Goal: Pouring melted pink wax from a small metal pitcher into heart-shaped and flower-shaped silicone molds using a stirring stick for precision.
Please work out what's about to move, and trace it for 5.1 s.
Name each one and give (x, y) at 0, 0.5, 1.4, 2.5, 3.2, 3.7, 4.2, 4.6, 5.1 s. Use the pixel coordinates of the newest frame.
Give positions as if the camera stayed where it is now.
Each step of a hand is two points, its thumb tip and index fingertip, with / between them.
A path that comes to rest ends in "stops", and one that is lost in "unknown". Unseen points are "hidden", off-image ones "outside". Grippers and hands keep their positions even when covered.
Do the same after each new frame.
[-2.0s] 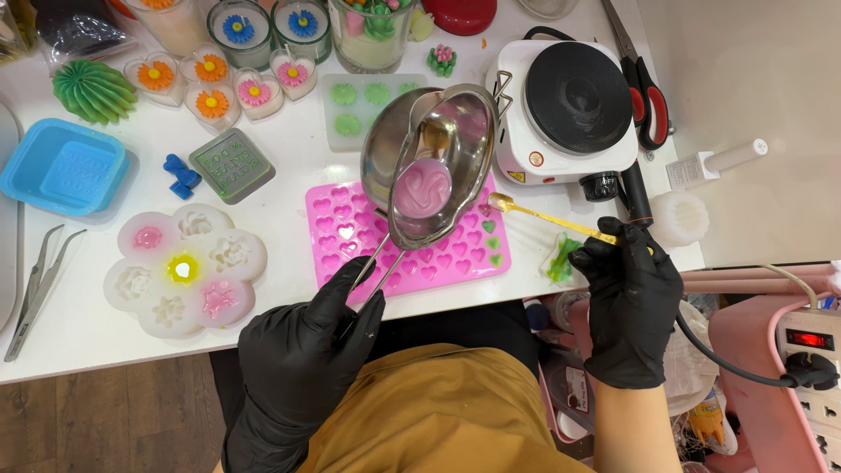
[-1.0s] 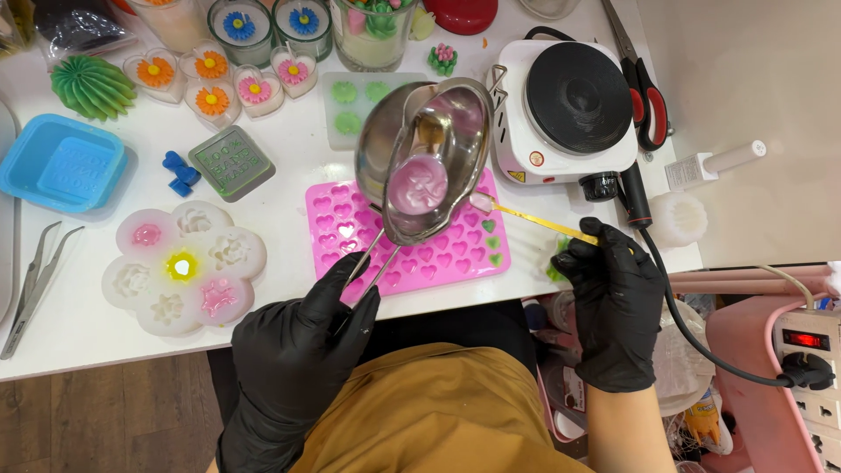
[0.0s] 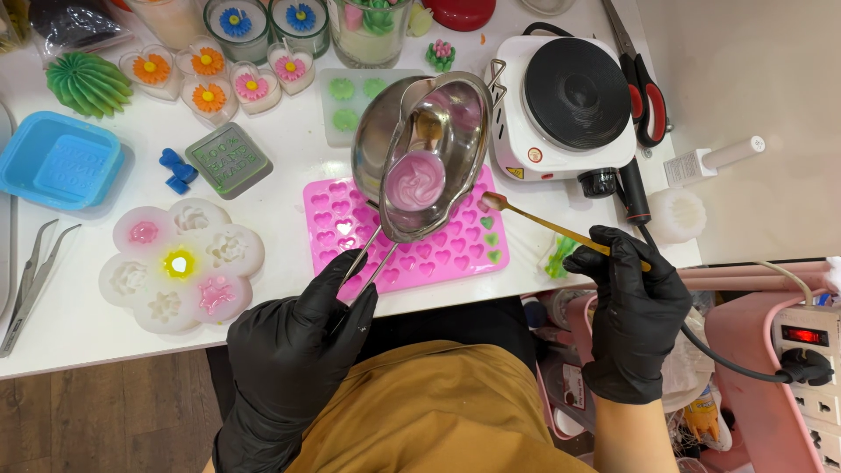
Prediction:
long thin gold spoon: (562, 230) (556, 215) (542, 218) (560, 230) (540, 210) (507, 211) (550, 206) stops
right hand: (621, 249)/(609, 232) (633, 238)/(618, 225) (613, 234)/(593, 222) (617, 248)/(607, 231) (612, 227)/(599, 213) (574, 220)/(556, 209) (614, 222)/(602, 210) (616, 225)/(602, 213) (612, 231)/(601, 215)

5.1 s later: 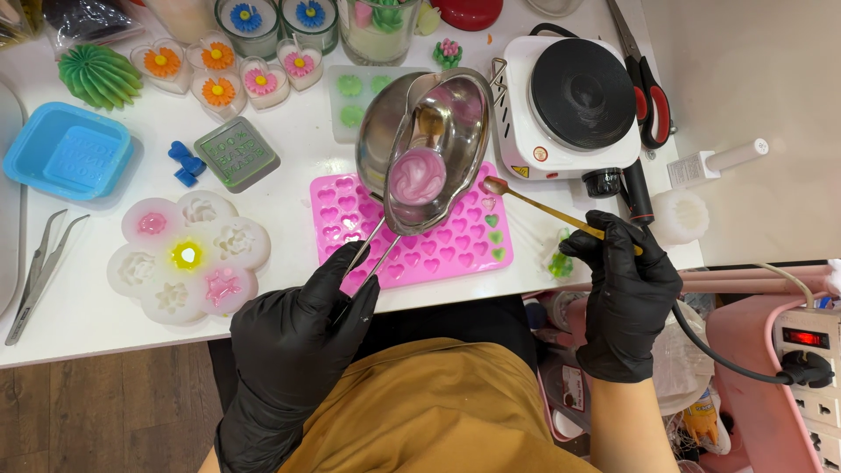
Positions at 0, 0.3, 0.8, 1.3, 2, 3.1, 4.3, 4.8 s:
long thin gold spoon: (557, 214) (548, 200) (501, 201) (546, 199) (558, 209) (498, 201) (560, 211) (554, 202)
right hand: (617, 233)/(607, 217) (620, 222)/(605, 208) (564, 212)/(545, 202) (619, 218)/(605, 206) (620, 225)/(610, 210) (560, 211)/(542, 202) (620, 232)/(614, 216) (626, 223)/(610, 212)

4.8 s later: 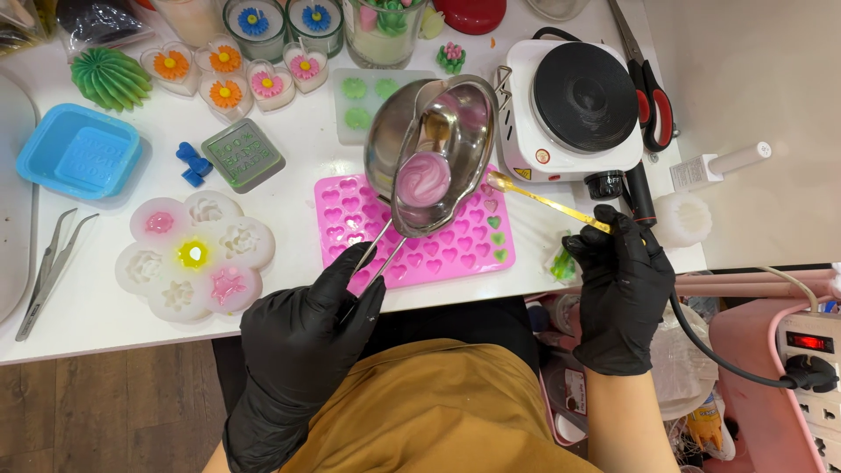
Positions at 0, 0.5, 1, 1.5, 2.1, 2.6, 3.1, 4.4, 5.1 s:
long thin gold spoon: (555, 205) (506, 209) (549, 206) (563, 210) (564, 208) (518, 193) (508, 198) (562, 198) (506, 201)
right hand: (626, 226)/(610, 214) (566, 218)/(549, 206) (620, 223)/(605, 211) (627, 225)/(613, 211) (626, 223)/(614, 211) (574, 204)/(562, 190) (577, 211)/(560, 198) (617, 216)/(611, 199) (565, 211)/(550, 198)

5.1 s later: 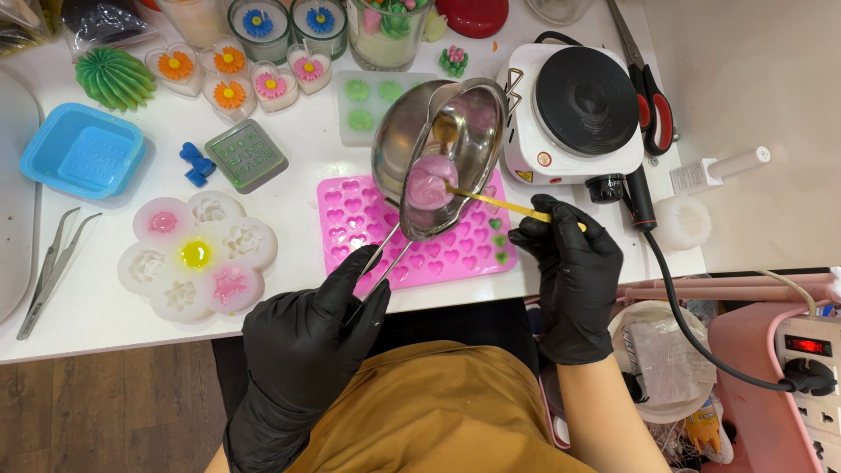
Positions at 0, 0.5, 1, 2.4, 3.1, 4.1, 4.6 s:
steel melting pot with wire handle: (440, 151) (423, 143) (420, 142) (424, 144) (420, 142) (427, 143) (439, 148)
long thin gold spoon: (506, 205) (534, 199) (551, 199) (491, 193) (554, 194) (557, 189) (501, 200)
left hand: (376, 290)/(366, 243) (363, 280)/(352, 235) (360, 281)/(350, 236) (364, 284)/(352, 238) (362, 281)/(350, 234) (366, 279)/(357, 234) (374, 287)/(363, 240)
right hand: (565, 215)/(550, 202) (604, 216)/(591, 204) (616, 217)/(604, 204) (556, 205)/(539, 192) (618, 210)/(604, 198) (624, 207)/(613, 189) (559, 210)/(544, 196)

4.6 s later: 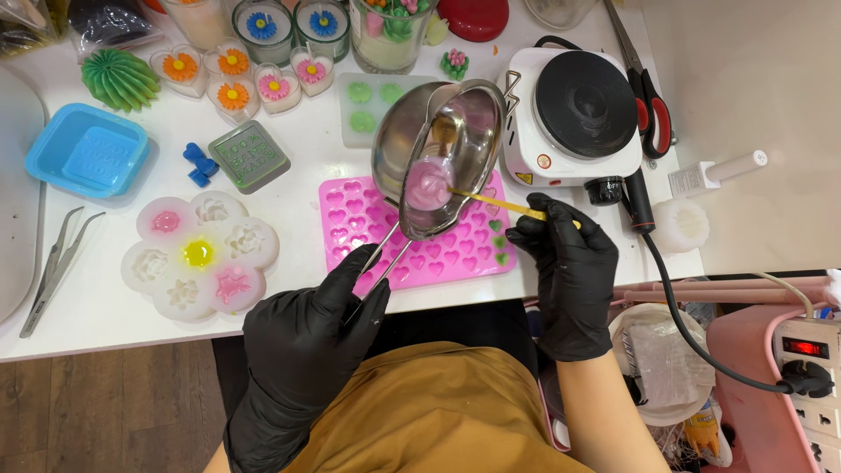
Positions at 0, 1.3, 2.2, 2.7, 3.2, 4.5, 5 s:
steel melting pot with wire handle: (440, 151) (421, 142) (423, 143) (439, 150) (425, 146) stops
long thin gold spoon: (501, 204) (556, 200) (556, 195) (506, 200) (515, 201) (550, 207) (532, 193)
left hand: (375, 289)/(365, 241) (363, 279)/(354, 234) (363, 279)/(354, 233) (375, 288)/(365, 240) (366, 281)/(355, 235) stops
right hand: (558, 214)/(544, 199) (614, 217)/(609, 197) (625, 218)/(611, 203) (560, 212)/(546, 197) (581, 215)/(565, 203) (605, 221)/(593, 208) (601, 212)/(588, 199)

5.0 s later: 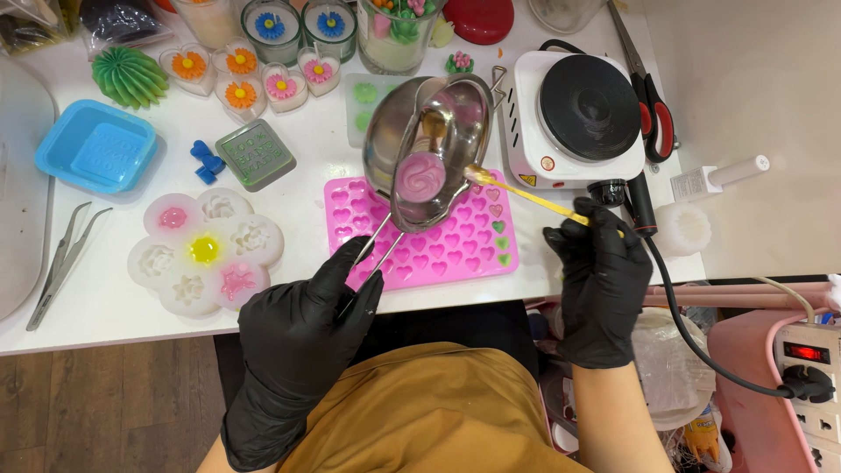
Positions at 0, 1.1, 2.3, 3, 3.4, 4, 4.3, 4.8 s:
long thin gold spoon: (536, 200) (541, 203) (537, 196) (498, 202) (536, 201) (545, 208) (546, 206) (517, 191)
right hand: (604, 219)/(591, 207) (606, 221)/(595, 209) (607, 212)/(592, 203) (562, 216)/(546, 206) (603, 217)/(589, 207) (599, 223)/(588, 210) (603, 222)/(596, 210) (575, 207)/(565, 192)

